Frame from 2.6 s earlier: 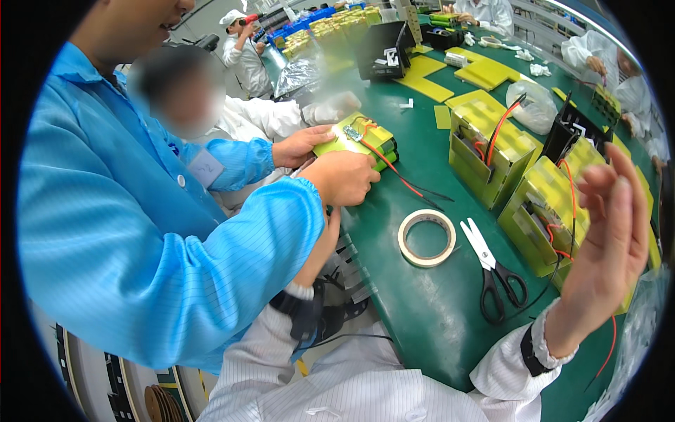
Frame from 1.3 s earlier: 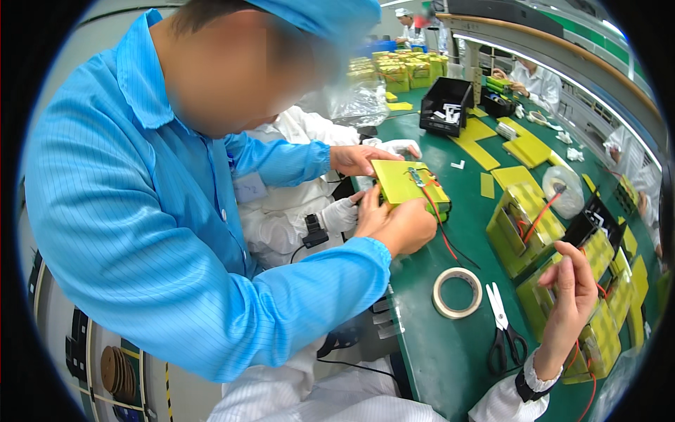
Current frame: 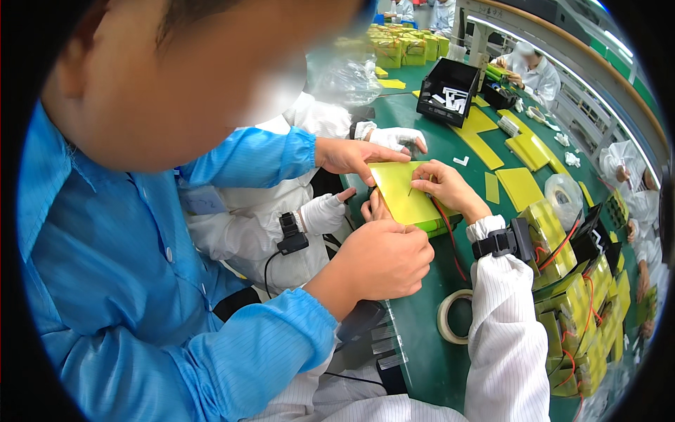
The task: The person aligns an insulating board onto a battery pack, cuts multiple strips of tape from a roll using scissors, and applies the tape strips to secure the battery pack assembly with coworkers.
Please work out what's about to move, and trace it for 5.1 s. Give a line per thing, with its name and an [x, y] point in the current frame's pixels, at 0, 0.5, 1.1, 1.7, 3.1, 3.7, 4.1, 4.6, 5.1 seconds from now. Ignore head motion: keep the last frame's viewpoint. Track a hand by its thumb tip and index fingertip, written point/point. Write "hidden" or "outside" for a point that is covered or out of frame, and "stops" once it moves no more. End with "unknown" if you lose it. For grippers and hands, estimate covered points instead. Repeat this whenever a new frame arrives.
left hand: [401, 251]/[398, 250] [393, 244]/[389, 246] [383, 224]/[380, 223] [396, 236]/[393, 235] [394, 192]/[417, 186] [399, 204]/[424, 212] [394, 216]/[420, 223] [405, 213]/[439, 214] [405, 217]/[437, 225]
right hand: [413, 184]/[417, 183] [418, 182]/[423, 180] [419, 187]/[414, 182] [405, 182]/[405, 180] [421, 185]/[417, 182] [431, 202]/[422, 189] [435, 206]/[420, 188] [429, 207]/[420, 192] [424, 189]/[427, 186]

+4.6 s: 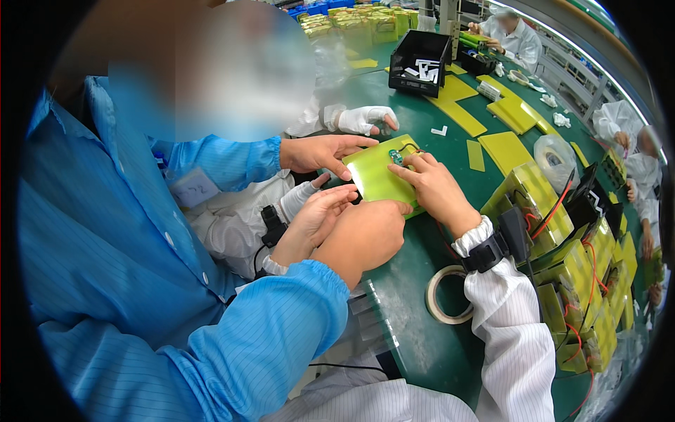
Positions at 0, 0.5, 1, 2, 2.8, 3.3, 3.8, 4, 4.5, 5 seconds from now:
yellow insulating board: [382, 175] [390, 177] [386, 177] [399, 174] stops
left hand: [377, 191]/[412, 188] [380, 196]/[413, 200] [405, 237]/[407, 226] [393, 225]/[398, 214] [400, 191]/[403, 188] [398, 171]/[404, 170] [313, 278]/[317, 273] [321, 281]/[322, 276] [380, 263]/[377, 251] [387, 231]/[398, 221]
right hand: [409, 182]/[398, 168] [403, 164]/[406, 161] [401, 165]/[401, 162] [475, 199]/[464, 180] [471, 231]/[465, 219] [476, 226]/[471, 212] [483, 230]/[480, 211] [488, 230]/[485, 211] [487, 234]/[487, 213] [485, 237]/[484, 217]

